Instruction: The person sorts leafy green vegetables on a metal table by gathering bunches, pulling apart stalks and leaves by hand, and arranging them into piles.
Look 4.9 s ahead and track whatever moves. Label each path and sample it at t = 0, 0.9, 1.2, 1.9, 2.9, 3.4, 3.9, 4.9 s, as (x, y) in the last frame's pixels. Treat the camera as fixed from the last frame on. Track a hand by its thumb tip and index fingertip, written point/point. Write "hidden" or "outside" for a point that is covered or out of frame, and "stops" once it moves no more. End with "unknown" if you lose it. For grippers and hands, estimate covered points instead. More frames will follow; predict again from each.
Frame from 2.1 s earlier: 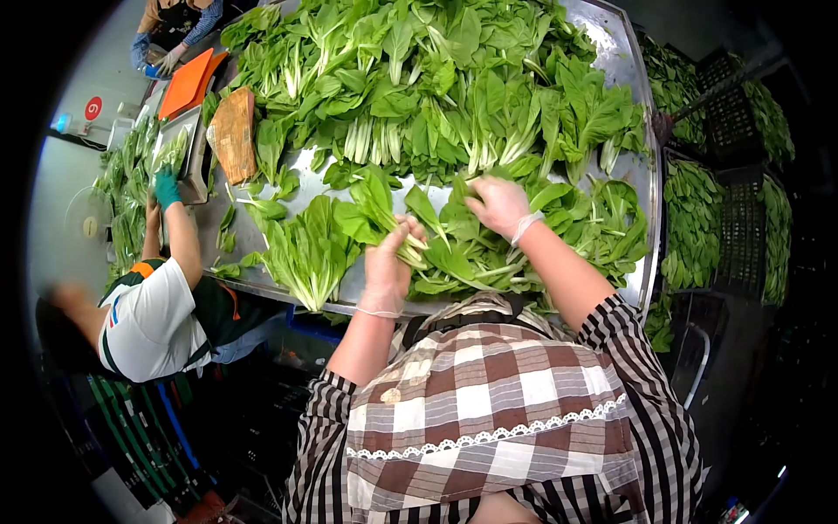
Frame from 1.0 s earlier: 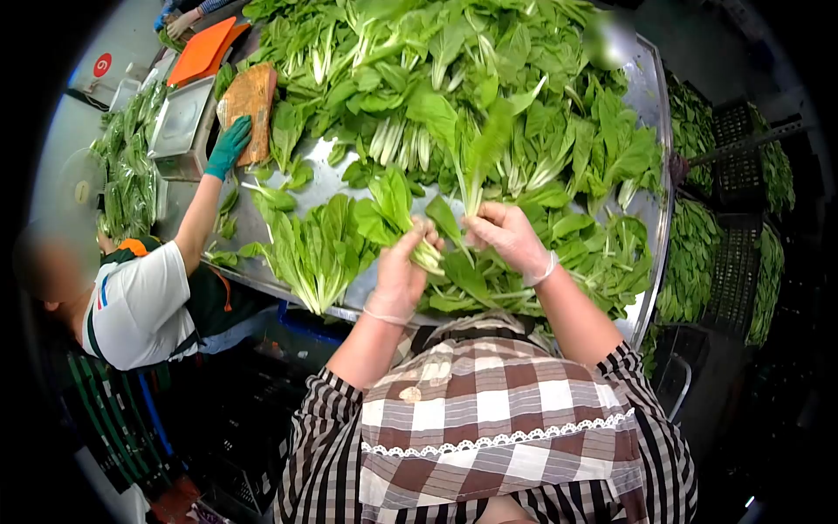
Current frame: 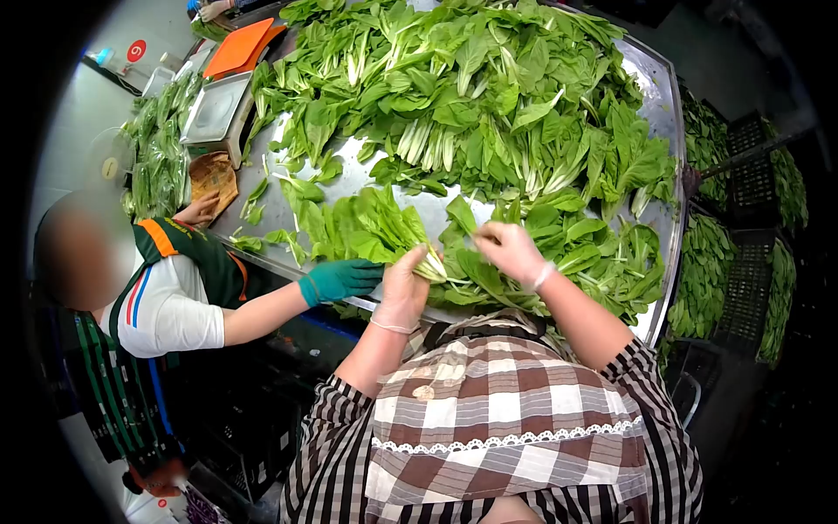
bunch of leafy greens: (397, 233) (382, 207) (397, 197) (398, 184) (405, 193) (401, 196) (399, 208) (370, 227)
pale bok choy stalk: hidden (453, 174) (426, 193) hidden hidden hidden hidden hidden
small bok choy sprig: hidden hidden hidden (500, 204) (459, 210) (461, 203) (485, 197) hidden
left hand: (420, 246)/(423, 240) (413, 223)/(411, 211) (425, 226)/(424, 213) (425, 211)/(419, 194) (424, 218)/(432, 211) (426, 216)/(417, 203) (423, 219)/(423, 211) (389, 242)/(396, 229)
right hand: (477, 241)/(476, 237) (444, 232)/(450, 234) (437, 254)/(446, 250) (445, 232)/(445, 229) (444, 235)/(446, 230) (443, 240)/(446, 234) (458, 241)/(458, 230) (424, 159)/(423, 168)

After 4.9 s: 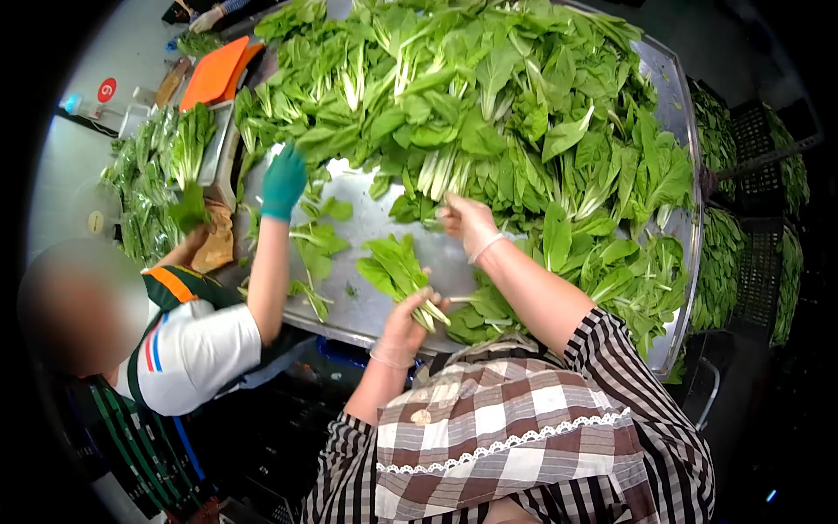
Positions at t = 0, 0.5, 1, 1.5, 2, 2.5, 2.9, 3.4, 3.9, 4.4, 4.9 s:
bunch of leafy greens: (399, 275) (403, 251) (412, 256) (426, 250) (443, 247) (443, 251) (453, 266) (437, 259) (455, 255) (469, 252) (408, 257)
leafy bok choy stalk: (456, 168) (510, 212) (541, 201) (499, 226) (503, 238) (497, 238) (500, 243) hidden hidden hidden hidden
small bok choy sprig: hidden hidden hidden hidden hidden hidden hidden (531, 243) (530, 243) (503, 255) hidden
left hand: (423, 292)/(427, 272) (431, 267)/(438, 265) (441, 271)/(447, 267) (461, 265)/(458, 254) (464, 265)/(465, 254) (459, 273)/(469, 266) (472, 294)/(471, 269) (454, 278)/(461, 269) (472, 276)/(469, 259) (489, 287)/(481, 264) (429, 279)/(426, 266)
right hand: (448, 193)/(446, 202) (507, 253)/(501, 263) (527, 259)/(523, 258) (502, 283)/(495, 280) (511, 287)/(506, 287) (499, 291)/(493, 290) (493, 307)/(493, 296) (506, 274)/(513, 282) (511, 282)/(515, 287) (504, 304)/(510, 304) (485, 244)/(484, 244)

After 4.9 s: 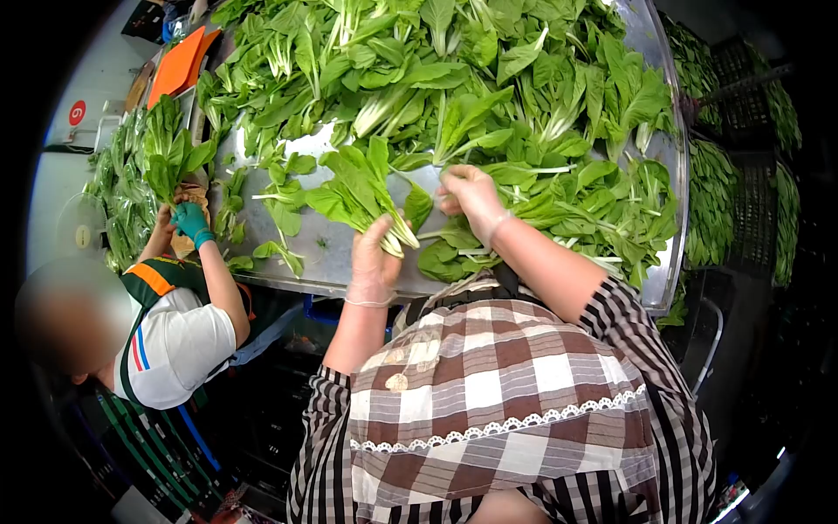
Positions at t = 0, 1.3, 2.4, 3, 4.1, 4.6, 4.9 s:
bunch of leafy greens: (363, 196) (403, 168) (312, 224) (368, 234) (374, 243) stops
branching bok choy stalk: (465, 128) (473, 167) hidden hidden hidden hidden hidden
white-stemmed bok choy bunch: (390, 100) (390, 100) (390, 100) (390, 100) (421, 80) (486, 139) (492, 142)
left hand: (386, 216)/(383, 204) (429, 194)/(421, 175) (350, 251)/(337, 232) (385, 272)/(327, 237) (404, 124)/(393, 119) (497, 190)/(487, 186) (497, 195)/(492, 191)
right hand: (442, 173)/(444, 175) (442, 219)/(447, 220) (407, 201)/(407, 174) (505, 204)/(502, 193) (512, 228)/(508, 197) (533, 195)/(527, 188) (520, 203)/(522, 192)

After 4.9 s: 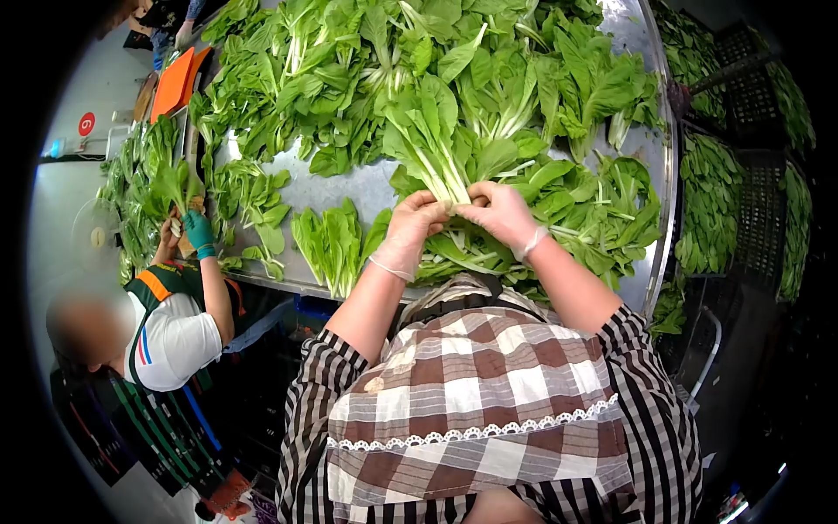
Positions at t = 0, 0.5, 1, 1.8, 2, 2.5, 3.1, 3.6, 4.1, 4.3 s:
white-stemmed bok choy bunch: (429, 151) (404, 188) (408, 207) (392, 223) (386, 225) (380, 237) (415, 170) (366, 187) (382, 204) (405, 213)
broad-leaved bok choy stalk: hidden (463, 146) (463, 146) (463, 146) (463, 146) (463, 146) (472, 143) (501, 132) hidden hidden
left hand: (444, 202)/(442, 197) (444, 225)/(437, 225) (440, 228)/(431, 231) (428, 259)/(426, 238) (430, 256)/(427, 237) (426, 264)/(424, 249) (452, 208)/(453, 190) (424, 209)/(420, 191) (428, 237)/(426, 220) (420, 250)/(418, 237)
right hand: (463, 209)/(470, 197) (453, 245)/(462, 222) (451, 247)/(458, 240) (448, 261)/(448, 250) (445, 265)/(452, 258) (443, 252)/(450, 250) (482, 200)/(499, 192) (509, 202)/(519, 192) (457, 243)/(463, 231) (478, 184)/(482, 185)

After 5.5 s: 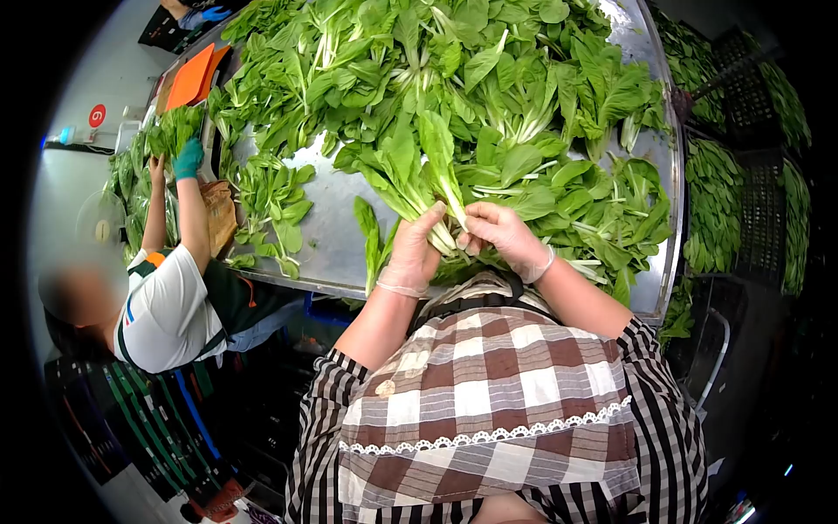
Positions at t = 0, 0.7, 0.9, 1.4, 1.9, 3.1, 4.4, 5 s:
white-stemmed bok choy bunch: (406, 183) (410, 187) (406, 189) (362, 195) (361, 232) (354, 219) (362, 229) (362, 229)
left hand: (439, 207)/(442, 194) (441, 218)/(441, 202) (438, 219)/(439, 202) (391, 215)/(392, 200) (377, 268)/(351, 249) (359, 257)/(333, 236) (508, 251)/(523, 235) (506, 264)/(519, 249)
right hand: (465, 223)/(460, 220) (469, 227)/(468, 211) (466, 219)/(462, 206) (436, 228)/(437, 217) (498, 245)/(495, 225) (510, 201)/(504, 182) (505, 182)/(498, 176) (529, 179)/(527, 172)

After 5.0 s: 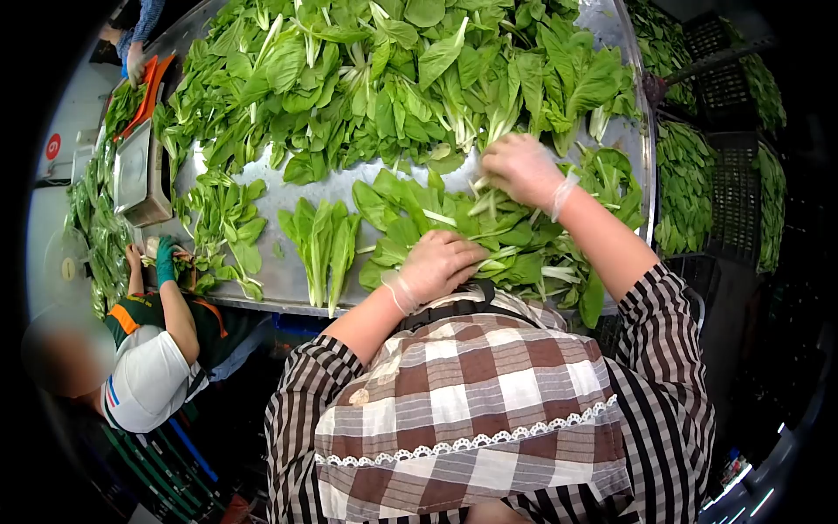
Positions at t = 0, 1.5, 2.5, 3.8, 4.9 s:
fan-shaped bok choy stalk: (504, 111) (503, 121) (456, 153) (481, 160) (440, 177)
forked bok choy sprig: hidden (469, 190) (403, 201) (370, 224) (377, 216)
left hand: (473, 271)/(485, 254) (488, 205)/(479, 212) (426, 238)/(436, 231) (419, 235)/(416, 227) (426, 233)/(433, 230)
right hand: (492, 180)/(490, 172) (519, 176)/(512, 166) (455, 209)/(453, 194) (459, 225)/(455, 208) (436, 231)/(440, 229)

